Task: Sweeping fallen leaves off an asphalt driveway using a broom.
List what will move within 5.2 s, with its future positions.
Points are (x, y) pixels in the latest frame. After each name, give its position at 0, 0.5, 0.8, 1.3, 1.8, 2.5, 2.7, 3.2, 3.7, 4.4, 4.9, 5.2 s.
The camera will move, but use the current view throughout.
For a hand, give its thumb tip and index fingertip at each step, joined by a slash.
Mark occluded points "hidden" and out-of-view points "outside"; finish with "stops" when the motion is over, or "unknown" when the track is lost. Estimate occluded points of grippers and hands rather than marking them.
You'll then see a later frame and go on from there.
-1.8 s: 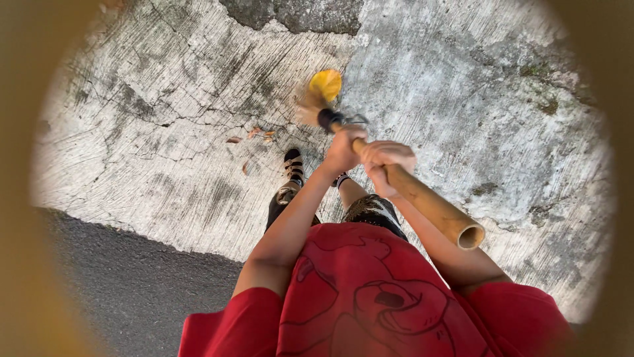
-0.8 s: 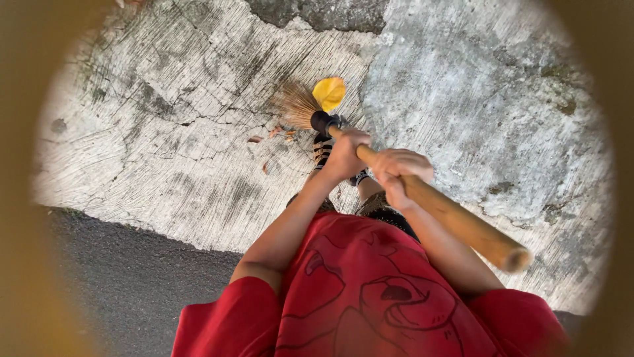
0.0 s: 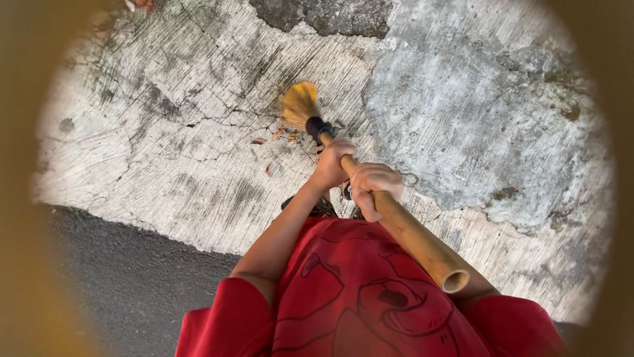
broom with bamboo handle: (350, 165) (394, 193) (334, 195) (344, 248) (315, 246) (241, 247) (248, 265) (265, 267) (209, 271) (151, 240) (198, 218) (207, 217)
large yellow leaf: (300, 101) (279, 91) stops
small dry brown leaf bits: (279, 135) (279, 135) (279, 135) (279, 135) (274, 142) (260, 150) (253, 139) (164, 123) stops
left hand: (358, 166)/(347, 163) (400, 192)/(390, 184) (349, 192)/(337, 186) (354, 237)/(348, 231) (325, 233)/(318, 228) (266, 240)/(257, 232) (266, 250)/(259, 249) (280, 266)/(274, 260) (233, 257)/(232, 251) (187, 230)/(179, 225) (225, 219)/(225, 206) (233, 214)/(221, 207)
right hand: (361, 185)/(365, 194) (403, 226)/(409, 235) (333, 221)/(340, 229) (344, 291)/(350, 298) (317, 282)/(320, 285) (225, 274)/(229, 281) (234, 309)/(236, 312) (248, 295)/(248, 304) (182, 326)/(191, 332) (119, 275)/(125, 283) (164, 246)/(167, 253) (187, 245)/(188, 250)

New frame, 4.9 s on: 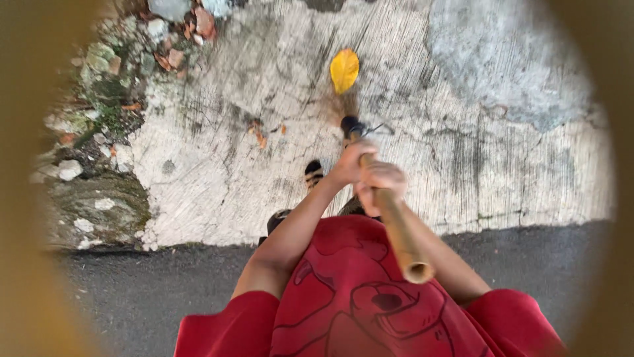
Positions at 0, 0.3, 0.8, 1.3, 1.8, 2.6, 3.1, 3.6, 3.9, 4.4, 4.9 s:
broom with bamboo handle: (368, 162) (379, 156) (427, 132) (376, 126) (400, 96) (342, 93) (294, 128) (311, 78) (290, 101) (276, 93) (277, 96)
small dry brown leaf bits: (259, 133) (259, 133) (259, 133) (259, 133) (259, 133) (259, 133) (250, 136) (261, 108) (257, 92) (257, 88) (247, 81)
left hand: (379, 167)/(375, 154) (380, 163)/(369, 159) (428, 147)/(423, 142) (378, 137)/(370, 135) (411, 107)/(404, 107) (360, 101)/(350, 99) (312, 129)/(302, 132) (329, 73)/(321, 77) (310, 90)/(302, 98) (300, 84)/(290, 90) (296, 86)/(292, 98)
right hand: (363, 183)/(366, 190) (402, 160)/(402, 166) (434, 142)/(435, 150) (394, 132)/(393, 140) (406, 92)/(405, 100) (344, 86)/(351, 96) (299, 130)/(306, 128) (312, 76)/(322, 77) (292, 119)/(304, 115) (274, 99)/(277, 97) (276, 98)/(289, 88)

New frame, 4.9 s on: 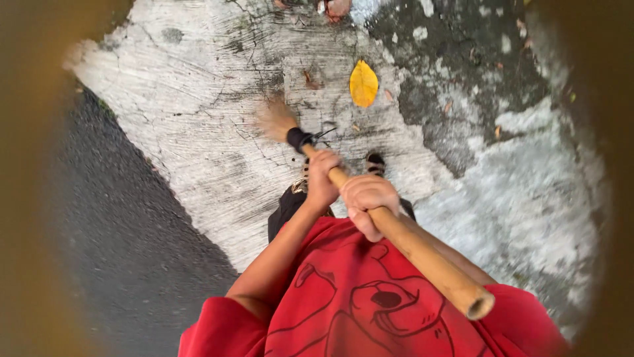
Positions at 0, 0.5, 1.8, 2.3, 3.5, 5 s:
broom with bamboo handle: (339, 178) (428, 149) (419, 166) (538, 130) (462, 99) (513, 73)
large yellow leaf: (364, 83) (364, 83) (364, 83) (424, 30) (414, 32) (414, 32)
small dry brown leaf bits: (312, 79) (312, 79) (312, 79) (312, 79) (323, 73) (419, 36)
left hand: (349, 171)/(337, 173) (427, 142)/(416, 142) (419, 161)/(410, 161) (534, 127)/(518, 128) (450, 102)/(438, 105) (516, 76)/(498, 80)
right hand: (349, 210)/(362, 213) (456, 166)/(466, 173) (455, 184)/(466, 187) (583, 149)/(588, 154) (525, 97)/(526, 103) (549, 77)/(562, 84)

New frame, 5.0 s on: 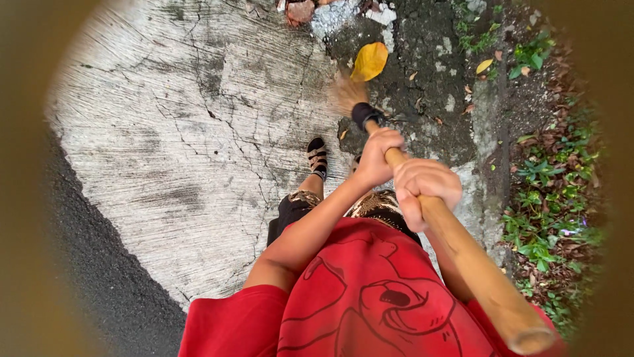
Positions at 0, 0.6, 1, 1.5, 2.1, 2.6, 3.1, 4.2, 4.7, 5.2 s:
broom with bamboo handle: (395, 159) (437, 173) (455, 196) (491, 197) (466, 194) (544, 186) (564, 176) (585, 136) (573, 134) outside
large yellow leaf: (369, 61) (369, 61) (369, 61) (369, 61) (369, 61) (369, 61) (369, 61) (492, 55) (628, 52) (618, 71)
small dry brown leaf bits: (344, 81) (385, 108) (415, 127) (418, 119) (420, 118) (464, 97) (494, 87) (494, 87) (494, 87) (521, 96)
left hand: (411, 155)/(396, 153) (433, 164)/(424, 162) (449, 184)/(439, 184) (489, 191)/(481, 185) (462, 187)/(452, 184) (532, 178)/(520, 175) (547, 174)/(543, 168) (568, 140)/(556, 134) (546, 138)/(537, 135) (618, 163)/(607, 155)
right hand: (402, 185)/(412, 195) (465, 199)/(469, 204) (505, 231)/(509, 236) (520, 230)/(528, 236) (501, 225)/(504, 229) (589, 223)/(593, 226) (617, 196)/(614, 200) outside outside outside

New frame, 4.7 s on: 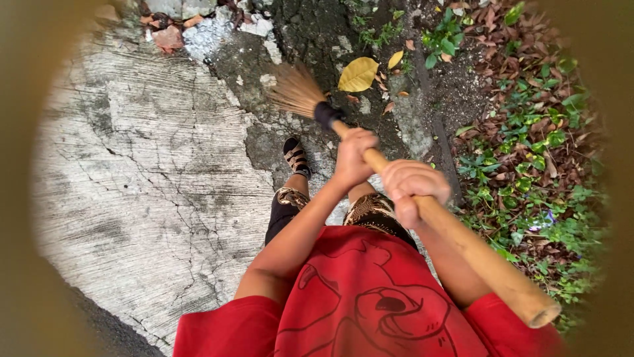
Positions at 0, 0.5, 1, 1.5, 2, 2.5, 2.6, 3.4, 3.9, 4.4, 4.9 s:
broom with bamboo handle: (375, 160) (452, 177) (457, 165) (390, 171) (336, 171) (134, 208) (105, 202) outside outside outside outside
large yellow leaf: (359, 74) (416, 81) (358, 81) (374, 104) (374, 104) hidden hidden hidden hidden hidden hidden
small dry brown leaf bits: (384, 91) (416, 94) (390, 70) (390, 70) (390, 70) hidden hidden hidden hidden hidden hidden
left hand: (384, 156)/(372, 154) (460, 181)/(448, 172) (470, 169)/(464, 159) (406, 161)/(398, 159) (368, 160)/(359, 155) (177, 170)/(165, 178) (146, 164)/(138, 175) outside outside outside outside
right hand: (392, 190)/(400, 196) (461, 204)/(467, 215) (473, 186)/(477, 193) (413, 210)/(422, 220) (311, 205)/(326, 211) (106, 272)/(122, 266) (80, 257)/(92, 251) outside outside outside outside

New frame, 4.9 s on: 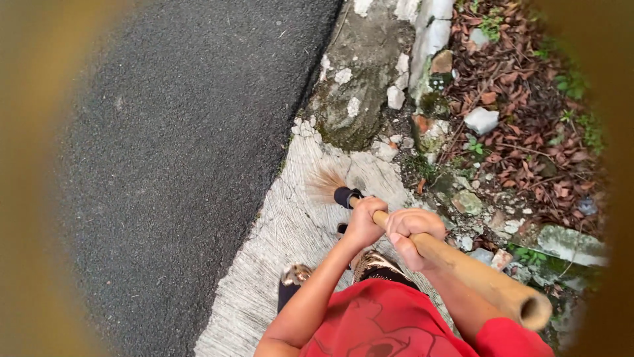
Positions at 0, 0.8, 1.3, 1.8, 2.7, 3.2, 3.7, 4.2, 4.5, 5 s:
broom with bamboo handle: (382, 219) (230, 88) outside outside outside outside outside outside outside outside
left hand: (392, 220)/(383, 217) (258, 112)/(251, 107) (250, 9)/(238, 6) outside outside outside outside outside outside outside
right hand: (393, 234)/(408, 241) (208, 71)/(222, 74) outside outside outside outside outside outside outside outside

